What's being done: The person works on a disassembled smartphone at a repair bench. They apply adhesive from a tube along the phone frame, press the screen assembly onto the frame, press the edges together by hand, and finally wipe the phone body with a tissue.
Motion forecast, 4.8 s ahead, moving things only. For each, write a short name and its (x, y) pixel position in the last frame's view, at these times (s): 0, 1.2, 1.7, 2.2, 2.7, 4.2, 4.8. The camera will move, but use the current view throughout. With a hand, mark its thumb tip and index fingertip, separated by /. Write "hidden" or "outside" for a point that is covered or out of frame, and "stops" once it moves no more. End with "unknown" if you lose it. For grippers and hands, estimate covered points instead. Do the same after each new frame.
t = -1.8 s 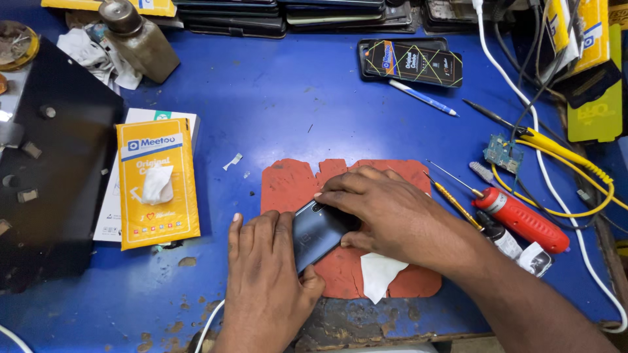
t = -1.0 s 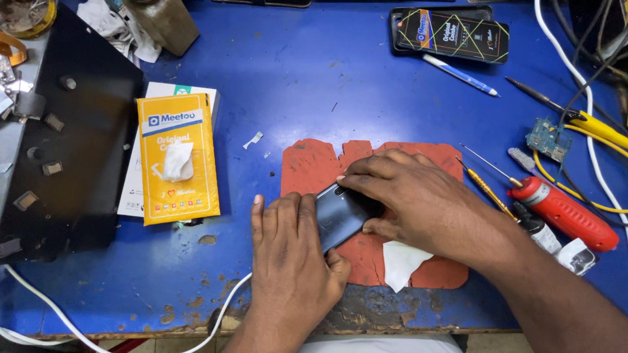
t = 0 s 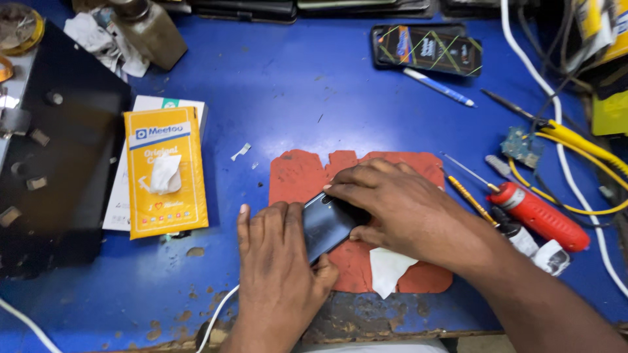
smartphone body: (320, 228) (329, 223) (329, 218) (330, 219) (314, 231) (321, 256) (292, 220)
left hand: (324, 256)/(295, 205) (339, 250)/(310, 197) (340, 246)/(309, 193) (339, 248)/(308, 195) (319, 260)/(288, 207) (301, 288)/(286, 274) (267, 267)/(257, 240)
right hand: (356, 238)/(325, 187) (358, 233)/(340, 172) (366, 242)/(367, 205) (364, 242)/(344, 179) (355, 244)/(329, 188) (363, 238)/(354, 219) (362, 241)/(356, 187)

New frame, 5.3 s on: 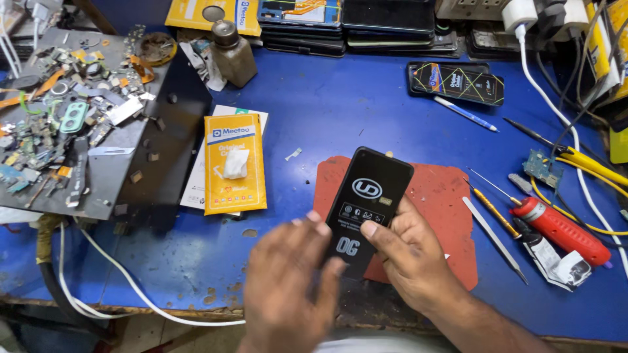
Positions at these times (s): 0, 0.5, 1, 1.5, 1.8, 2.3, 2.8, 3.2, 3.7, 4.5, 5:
smartphone body: (365, 214) (313, 234) (313, 235) (319, 234) (321, 234) (323, 234) (308, 228) (309, 230) (335, 251) (384, 221) (369, 281)
phone screen panel: (365, 214) (313, 234) (313, 235) (319, 234) (321, 234) (323, 234) (308, 228) (309, 230) (335, 251) (384, 221) (369, 281)
white charging cable: (167, 316) (167, 316) (167, 316) (167, 316) (167, 316) (167, 316) (167, 316) (167, 316) (167, 316) (182, 307) (83, 293)
left hand: (336, 255)/(321, 223) (313, 218)/(319, 201) (312, 217)/(318, 201) (318, 217)/(325, 207) (321, 218)/(326, 208) (271, 209)/(343, 188) (258, 205)/(330, 183) (256, 207)/(334, 185) (289, 230)/(338, 187) (314, 309)/(318, 305) (284, 330)/(276, 290)
right hand: (367, 225)/(361, 194) (340, 257)/(354, 198) (343, 259)/(345, 216) (349, 258)/(359, 211) (349, 259)/(359, 216) (353, 262)/(373, 205) (375, 264)/(383, 228) (363, 285)/(358, 265) (359, 250)/(355, 217) (410, 207)/(414, 183) (374, 279)/(366, 258)

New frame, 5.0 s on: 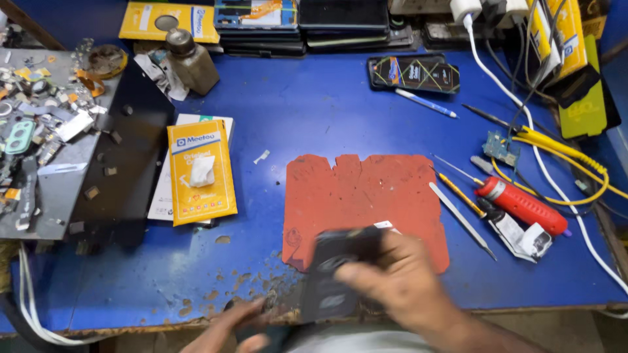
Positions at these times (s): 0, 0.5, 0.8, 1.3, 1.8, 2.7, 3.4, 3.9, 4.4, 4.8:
smartphone body: (341, 275) (275, 273) (306, 243) (356, 240) (354, 239) (356, 239) (353, 236) (349, 234) stops
phone screen panel: (341, 275) (276, 272) (307, 241) (358, 238) (355, 235) (357, 232) (361, 207) (354, 199) (353, 199) (351, 195)
white tissue: (390, 245) (392, 250) (438, 218) (441, 211) stops
red electric tool with thin metal rod: (522, 205) (522, 205) (522, 205) (522, 205) (522, 205) (522, 205) (509, 197) (499, 163) (342, 180) (352, 179)
left hand: (267, 334)/(257, 295) (280, 295)/(278, 270) (302, 260)/(302, 247) (339, 242)/(337, 230) (330, 238)/(345, 204) (344, 254)/(346, 201) (337, 218)/(331, 207) (321, 201)/(323, 192) (312, 203)/(315, 189) (309, 196)/(307, 178)
right hand: (346, 272)/(338, 251) (398, 254)/(397, 220) (459, 220)/(445, 203) (442, 220)/(436, 203) (408, 227)/(404, 205) (404, 220)/(403, 200) (495, 204)/(497, 170) (483, 172)/(485, 136) (336, 185)/(325, 156) (366, 154)/(358, 138)

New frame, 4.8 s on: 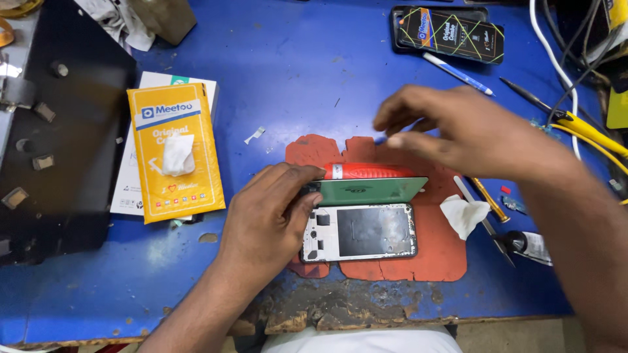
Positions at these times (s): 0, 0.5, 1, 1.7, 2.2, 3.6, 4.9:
black and white adhesive tube: (530, 246) (530, 246) (533, 288) (388, 320) (385, 305) (343, 228) (343, 240)
left hand: (316, 196)/(315, 174) (304, 187)/(297, 156) (388, 319)/(393, 281) outside/(368, 310) (333, 319)/(319, 312) (260, 246)/(265, 235) (260, 244)/(266, 235)
right hand: (391, 145)/(381, 123) (558, 227)/(556, 206) (525, 296)/(520, 264) (406, 291)/(395, 274) (392, 302)/(377, 276) (343, 238)/(336, 205) (345, 256)/(338, 218)

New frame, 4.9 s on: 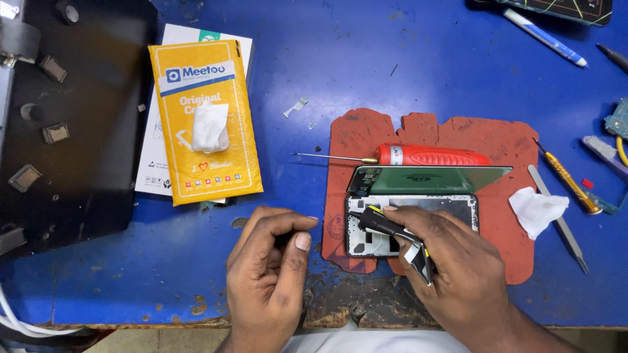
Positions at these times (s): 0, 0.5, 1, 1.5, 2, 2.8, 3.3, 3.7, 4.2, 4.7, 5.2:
black and white adhesive tube: (397, 235) (397, 243) (398, 251) (398, 259) (399, 267) (419, 254) (411, 257) (411, 255) (418, 254) (434, 251) (449, 246)
left hand: (303, 235)/(309, 225) (302, 234)/(308, 224) (302, 233)/(308, 223) (302, 232)/(308, 222) (301, 232)/(309, 222) (302, 232)/(311, 222) (302, 246)/(329, 224) (327, 267)/(361, 218) (327, 265)/(358, 207) (330, 263)/(364, 210) (332, 265)/(369, 216)
right hand: (396, 252)/(395, 210) (393, 261)/(394, 219) (394, 267)/(394, 227) (401, 278)/(394, 234) (399, 289)/(395, 240) (420, 268)/(411, 234) (409, 278)/(399, 235) (409, 279)/(399, 235) (424, 281)/(408, 235) (441, 275)/(421, 231) (456, 266)/(441, 226)

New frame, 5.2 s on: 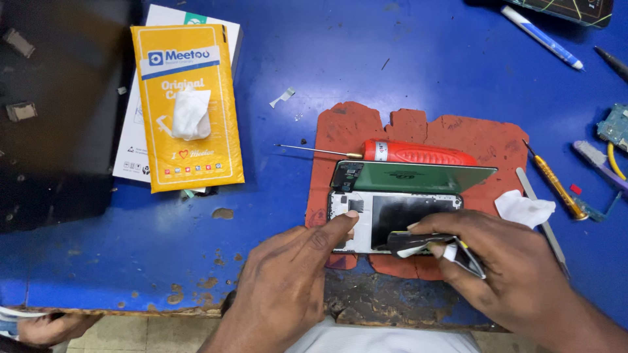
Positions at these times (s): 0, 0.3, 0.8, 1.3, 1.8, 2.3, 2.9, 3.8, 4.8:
black and white adhesive tube: (432, 246) (425, 250) (425, 250) (430, 251) (450, 253) (474, 255) (503, 257) (526, 256) (522, 251)
left hand: (312, 260)/(349, 212) (312, 259)/(350, 211) (315, 261)/(350, 215) (326, 271)/(363, 222) (325, 274)/(363, 221) (319, 267)/(360, 222) (320, 263)/(358, 223) stops
right hand: (438, 266)/(425, 225) (432, 276)/(416, 230) (428, 276)/(415, 229) (434, 278)/(418, 230) (454, 277)/(436, 230) (479, 275)/(462, 233) (504, 278)/(487, 237) (523, 273)/(509, 235) (515, 272)/(507, 232)

